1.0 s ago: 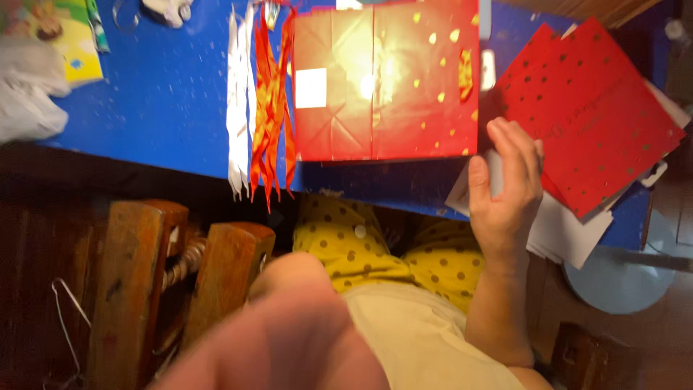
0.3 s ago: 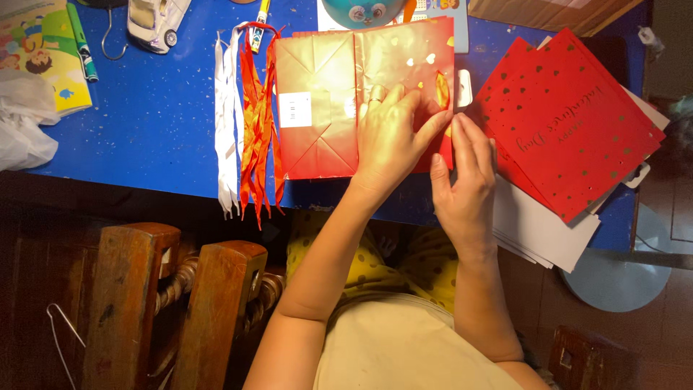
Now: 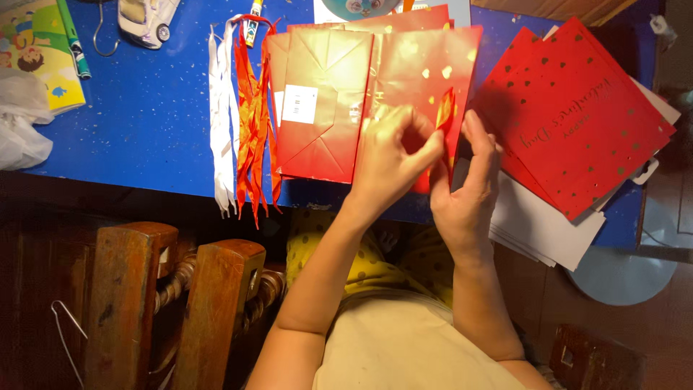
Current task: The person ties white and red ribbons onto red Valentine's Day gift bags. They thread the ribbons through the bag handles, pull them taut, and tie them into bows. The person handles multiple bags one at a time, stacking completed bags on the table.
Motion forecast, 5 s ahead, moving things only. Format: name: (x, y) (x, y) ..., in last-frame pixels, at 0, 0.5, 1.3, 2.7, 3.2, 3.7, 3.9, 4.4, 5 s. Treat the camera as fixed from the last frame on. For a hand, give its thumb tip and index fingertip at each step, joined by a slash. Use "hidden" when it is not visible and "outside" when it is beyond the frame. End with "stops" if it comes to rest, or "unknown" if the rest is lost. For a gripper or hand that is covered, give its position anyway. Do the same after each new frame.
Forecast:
red Valentine's gift bag with gold hearts: (374, 108) (380, 115) (359, 139) (351, 138) stops
red satin ribbon handle: (445, 110) (420, 132) (411, 136) (399, 134) (402, 137) (405, 138) (406, 139) (404, 143) (402, 144)
left hand: (438, 132)/(424, 138) (409, 172)/(405, 173) (422, 164)/(416, 153) (414, 179)/(405, 160) (414, 174)/(404, 165) (415, 176)/(409, 164) (413, 175)/(408, 165) (407, 177)/(403, 170) (406, 179)/(400, 172)
right hand: (436, 157)/(462, 121) (431, 160)/(440, 140) (455, 171)/(463, 149) (427, 169)/(432, 164) (428, 169)/(432, 166) (429, 170)/(434, 166) (429, 170)/(433, 167) (423, 175)/(429, 169) (425, 179)/(427, 176)

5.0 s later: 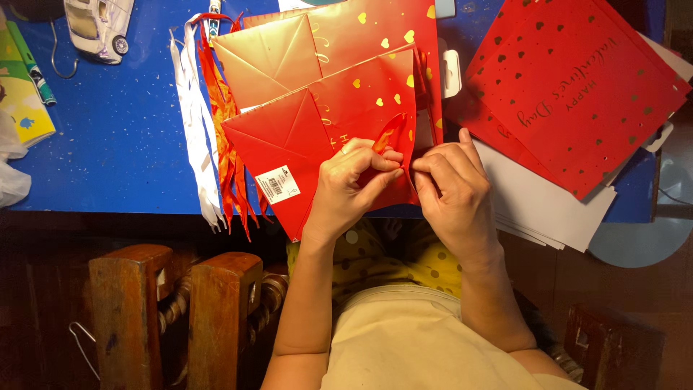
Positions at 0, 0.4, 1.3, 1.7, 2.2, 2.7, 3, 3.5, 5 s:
red Valentine's gift bag with gold hearts: (326, 141) (326, 142) (333, 144) (330, 144) (331, 145) (330, 144) (334, 144) (341, 143) (335, 140)
red satin ribbon handle: (387, 136) (377, 151) (368, 130) (368, 129) (368, 133) (372, 132) (370, 131) (342, 120) hidden
left hand: (397, 172)/(389, 166) (390, 157)/(378, 138) (392, 123)/(388, 116) (394, 123)/(390, 114) (393, 126)/(388, 119) (397, 127)/(392, 115) (391, 124)/(390, 114) (364, 112)/(361, 104) (425, 133)/(405, 133)
right hand: (417, 171)/(419, 167) (425, 167)/(427, 158) (408, 121)/(411, 107) (412, 117)/(413, 113) (415, 119)/(420, 113) (409, 119)/(409, 114) (416, 119)/(411, 112) (414, 122)/(424, 115) (435, 148)/(435, 147)

